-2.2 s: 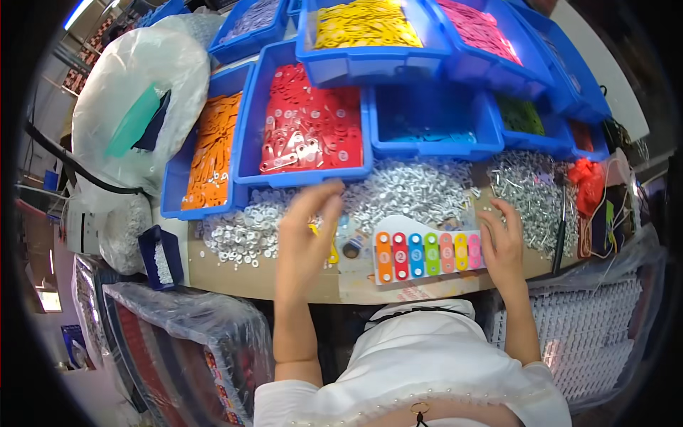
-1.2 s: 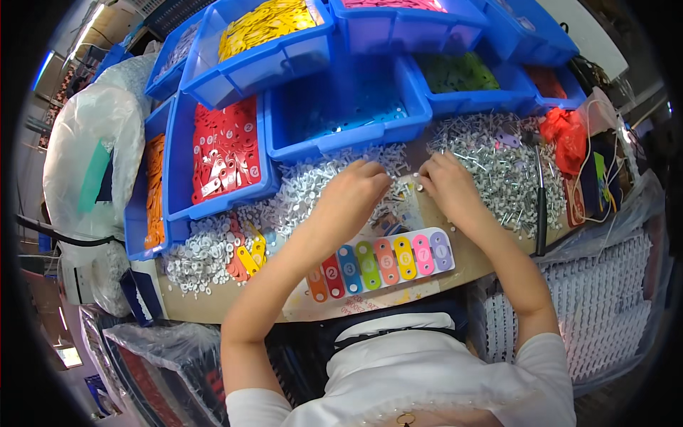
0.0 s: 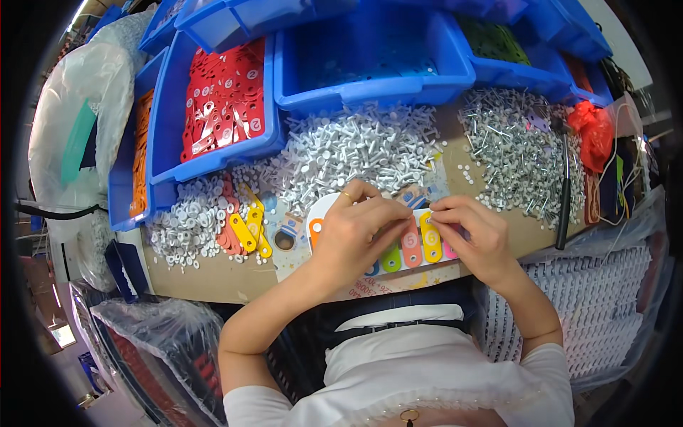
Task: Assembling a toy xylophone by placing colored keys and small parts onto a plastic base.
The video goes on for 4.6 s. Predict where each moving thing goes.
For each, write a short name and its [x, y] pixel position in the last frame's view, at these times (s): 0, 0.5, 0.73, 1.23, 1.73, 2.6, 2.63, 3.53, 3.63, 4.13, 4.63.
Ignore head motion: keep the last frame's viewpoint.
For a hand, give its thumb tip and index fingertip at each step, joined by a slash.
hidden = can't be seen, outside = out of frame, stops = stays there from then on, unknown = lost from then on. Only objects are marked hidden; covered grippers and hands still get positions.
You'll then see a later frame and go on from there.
left hand: [402, 228]/[407, 215] [393, 257]/[414, 222] [393, 228]/[412, 201] [427, 151]/[438, 141] [385, 267]/[388, 249] [406, 283]/[411, 271] [407, 283]/[412, 270] [317, 252]/[318, 240] [351, 224]/[357, 210] [422, 141]/[427, 136] [377, 187]/[389, 174]
right hand: [437, 225]/[439, 217] [432, 238]/[432, 229] [440, 194]/[444, 184] [462, 192]/[462, 180] [430, 257]/[433, 250] [442, 275]/[438, 258] [444, 273]/[439, 256] [478, 154]/[480, 142] [483, 139]/[487, 131] [461, 137]/[466, 126] [435, 168]/[442, 163]

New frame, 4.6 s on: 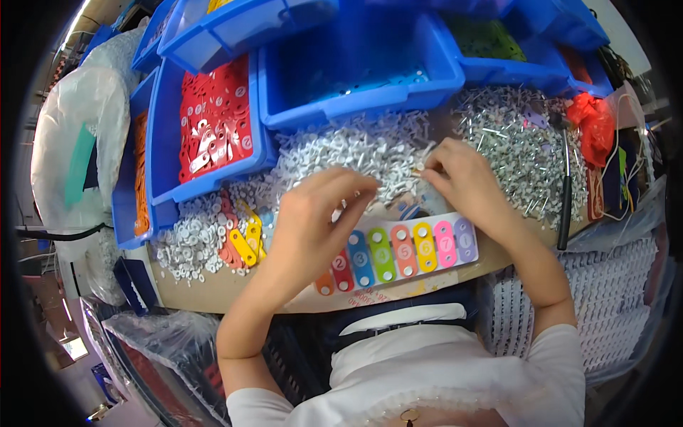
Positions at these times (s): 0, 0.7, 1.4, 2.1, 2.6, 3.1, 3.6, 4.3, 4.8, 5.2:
small hammer with black handle: [567, 181] [567, 181] [567, 181] [567, 181] [567, 181] [567, 181] [567, 181] [567, 181] [563, 185] [525, 278]
left hand: [366, 201]/[377, 188] [418, 273]/[417, 266] [420, 258]/[434, 207] [405, 209]/[410, 203] [438, 268]/[454, 241] [428, 283]/[449, 261] [446, 267]/[467, 232] [312, 238]/[307, 230] [307, 235]/[309, 236] [314, 240]/[311, 231]
right hand: [428, 173]/[435, 168] [469, 185]/[468, 174] [447, 245]/[447, 233] [480, 228]/[479, 217] [466, 238]/[462, 227] [421, 161]/[420, 153] [486, 248]/[481, 243] [475, 250]/[484, 244] [561, 135]/[562, 138] [523, 245]/[507, 243]

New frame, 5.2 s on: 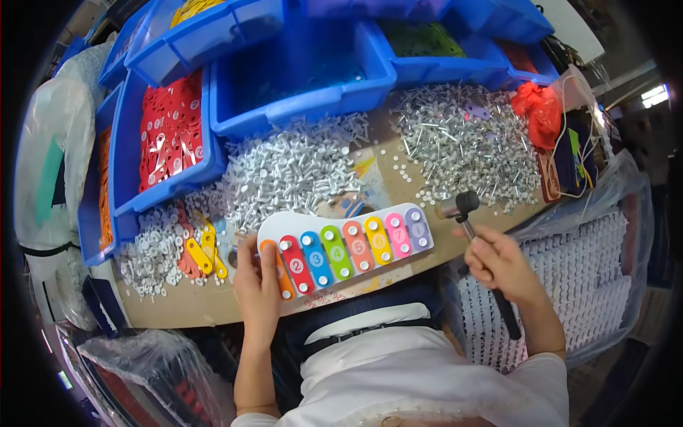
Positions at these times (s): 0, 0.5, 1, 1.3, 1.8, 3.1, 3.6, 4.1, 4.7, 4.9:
toy xylophone with rainbow keys: [346, 248] [344, 248] [339, 247] [337, 246] [329, 248] [342, 241] hidden hidden [344, 244] [355, 238]
small hammer with black handle: [482, 262] [443, 274] [393, 272] [356, 272] [350, 282] [419, 296] [462, 284] [480, 276] [499, 170] hidden
left hand: [267, 245]/[265, 237] [277, 244]/[268, 236] [287, 248]/[272, 235] [291, 246]/[276, 233] [296, 274]/[262, 232] [348, 284]/[326, 213] unknown
right hand: [477, 231]/[460, 232] [432, 254]/[424, 250] [394, 266]/[393, 257] [362, 272]/[364, 257] [357, 269]/[355, 269] [406, 289]/[400, 283] [438, 279]/[442, 272] [469, 257]/[461, 254] [436, 204]/[425, 179] [426, 209]/[410, 188]

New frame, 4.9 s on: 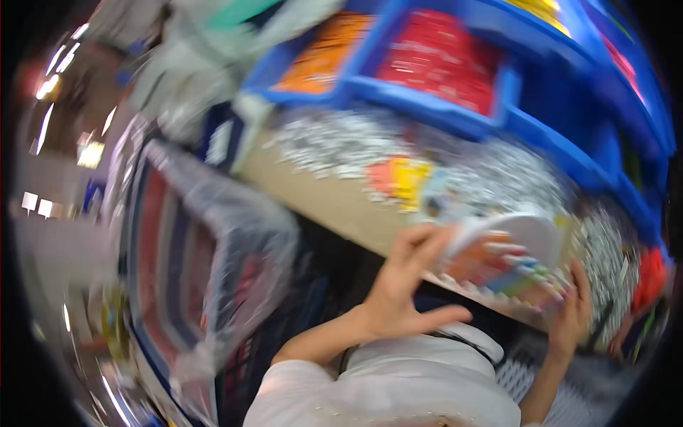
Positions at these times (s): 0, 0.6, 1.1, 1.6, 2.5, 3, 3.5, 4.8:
toy xylophone with rainbow keys: [506, 267] [133, 291] [232, 261] [270, 299] [268, 313] [263, 301] hidden hidden
left hand: [462, 311]/[448, 231] [136, 294]/[124, 286] [223, 249]/[224, 244] [266, 298]/[267, 290] [272, 299]/[268, 304] [285, 297]/[251, 305] [251, 266]/[247, 261] [521, 281]/[535, 284]
right hand: [564, 286]/[566, 263] [234, 286]/[217, 258] [253, 308]/[255, 270] [256, 313]/[261, 271] [244, 315]/[252, 278] [242, 309]/[252, 275] [236, 301]/[232, 269] outside

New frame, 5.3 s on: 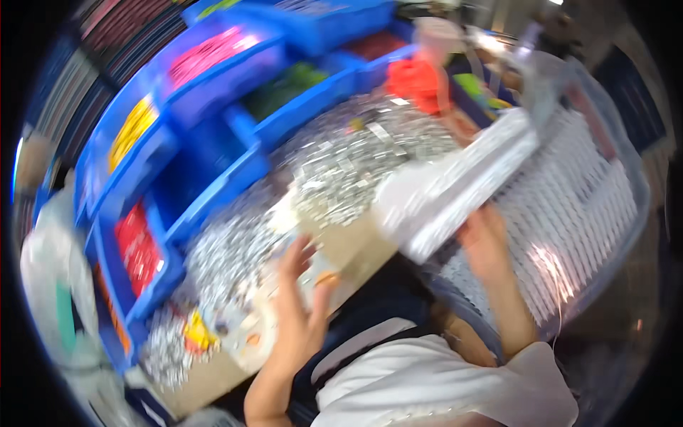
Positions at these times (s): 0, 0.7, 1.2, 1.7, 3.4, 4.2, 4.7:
bare white plastic xylophone base: [457, 186] [317, 313] [314, 303] stops
left hand: [318, 286]/[301, 247] [271, 318]/[269, 301] [260, 298]/[256, 274] [349, 228]/[350, 222] [276, 352]/[258, 328] [218, 384]/[206, 382] [228, 318]/[215, 302]
right hand: [483, 210]/[473, 191] [377, 313]/[379, 305] [529, 362]/[522, 352] [468, 328]/[465, 327] [296, 332]/[279, 332] [338, 211]/[331, 204] [337, 196]/[334, 190]

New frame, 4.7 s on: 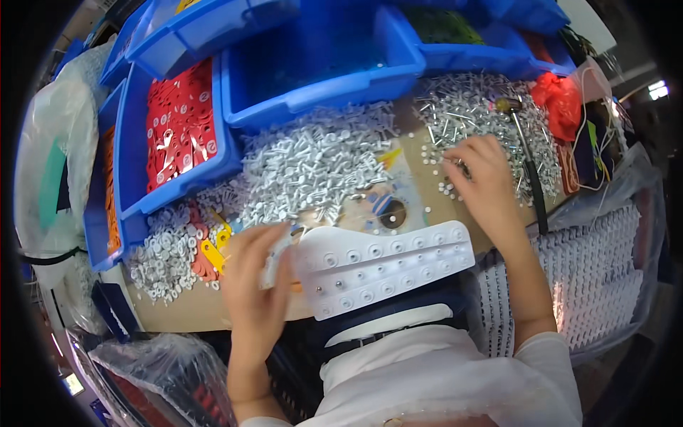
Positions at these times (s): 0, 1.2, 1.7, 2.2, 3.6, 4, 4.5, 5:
left hand: [275, 256]/[267, 232] [353, 286]/[359, 266] [369, 272]/[375, 255] [415, 135]/[423, 127] [387, 266]/[403, 246] [399, 284]/[425, 262] [406, 283]/[428, 249] [396, 263]/[410, 235]
right hand: [455, 163]/[456, 156] [396, 271]/[394, 265] [442, 201]/[445, 190] [447, 151]/[447, 138] [431, 245]/[434, 234] [436, 235]/[440, 223] [434, 138]/[436, 131] [426, 149]/[432, 146]

